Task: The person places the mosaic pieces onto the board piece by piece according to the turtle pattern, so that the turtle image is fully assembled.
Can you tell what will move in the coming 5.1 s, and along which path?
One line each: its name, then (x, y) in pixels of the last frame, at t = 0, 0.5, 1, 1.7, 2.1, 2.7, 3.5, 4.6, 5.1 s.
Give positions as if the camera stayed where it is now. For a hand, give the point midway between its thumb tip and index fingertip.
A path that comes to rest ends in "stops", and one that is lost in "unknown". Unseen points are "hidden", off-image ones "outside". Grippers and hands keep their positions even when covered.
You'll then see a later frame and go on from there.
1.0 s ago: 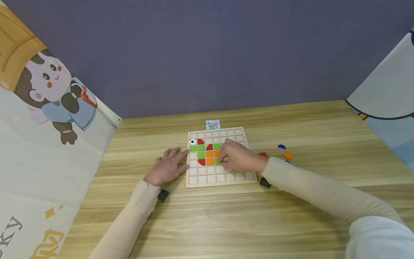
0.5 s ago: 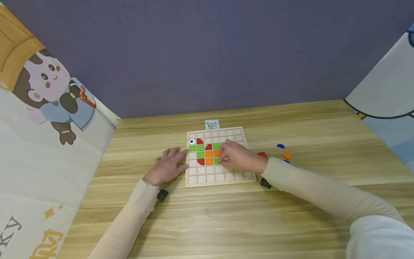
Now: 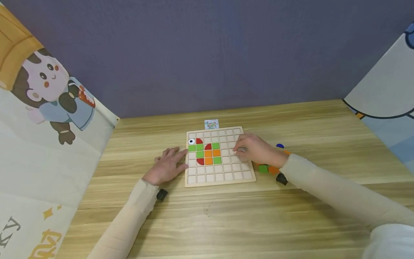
orange square tile: hidden (259, 161) (259, 161) (258, 157) (257, 154) (255, 152) (227, 146) stops
right hand: (237, 155) (259, 149) (270, 154) (263, 159) (261, 157) (259, 155) (230, 149) (226, 149) (240, 148)

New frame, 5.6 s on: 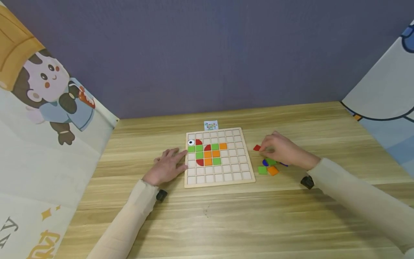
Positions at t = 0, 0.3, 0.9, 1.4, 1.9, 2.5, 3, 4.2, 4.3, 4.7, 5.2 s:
green square tile: (271, 162) (271, 162) (272, 162) (272, 163) (272, 162) (260, 149) (233, 152) (224, 152) stops
right hand: (264, 156) (273, 164) (276, 166) (276, 165) (276, 164) (265, 153) (237, 154) (242, 154) (246, 155) (264, 164) (267, 173)

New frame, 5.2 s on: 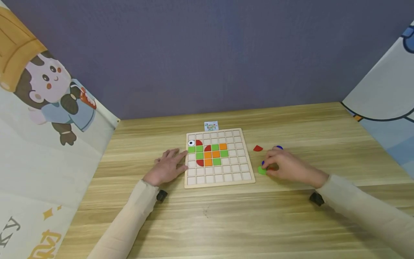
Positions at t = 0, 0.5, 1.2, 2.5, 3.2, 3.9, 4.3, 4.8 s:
green square tile: (262, 170) (261, 168) (257, 165) (225, 160) (227, 157) stops
red quarter-circle tile: (258, 148) (258, 148) (258, 148) (258, 148) (258, 145) (258, 142) (255, 143) (252, 141)
right hand: (267, 173) (266, 174) (261, 169) (231, 162) (259, 148) (257, 145) (256, 146) (252, 144)

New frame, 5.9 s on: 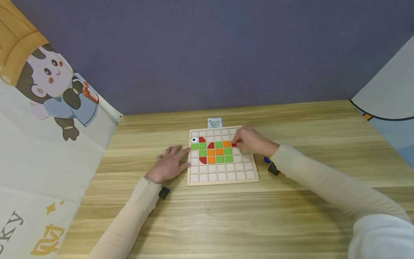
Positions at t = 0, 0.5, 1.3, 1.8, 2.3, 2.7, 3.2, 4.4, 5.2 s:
orange square tile: (278, 170) (278, 170) (279, 167) (278, 168) (261, 158) (242, 149) (237, 148) stops
right hand: (236, 145) (249, 149) (283, 170) (281, 171) (264, 163) (245, 153) (240, 151) (271, 144) (293, 152)

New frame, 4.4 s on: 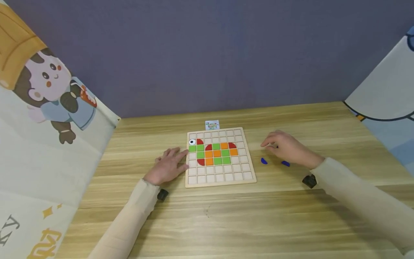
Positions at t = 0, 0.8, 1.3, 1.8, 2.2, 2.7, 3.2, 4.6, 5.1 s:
green square tile: (226, 160) (226, 160) (226, 160) (226, 160) (226, 160) (226, 160) (226, 160) (225, 160) (244, 157)
right hand: (267, 149) (289, 157) (290, 160) (290, 160) (290, 160) (288, 160) (286, 159) (227, 160) (245, 156)

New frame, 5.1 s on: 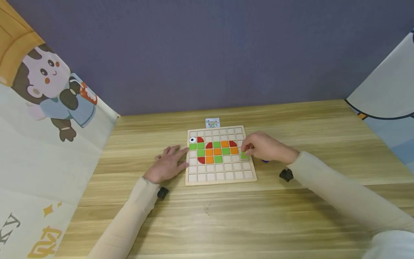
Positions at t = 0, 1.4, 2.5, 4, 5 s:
green square tile: (245, 155) (259, 164) hidden (250, 157) (236, 158)
orange square tile: hidden (285, 156) (230, 159) stops
right hand: (246, 155) (290, 159) (234, 162) (253, 162) (249, 154)

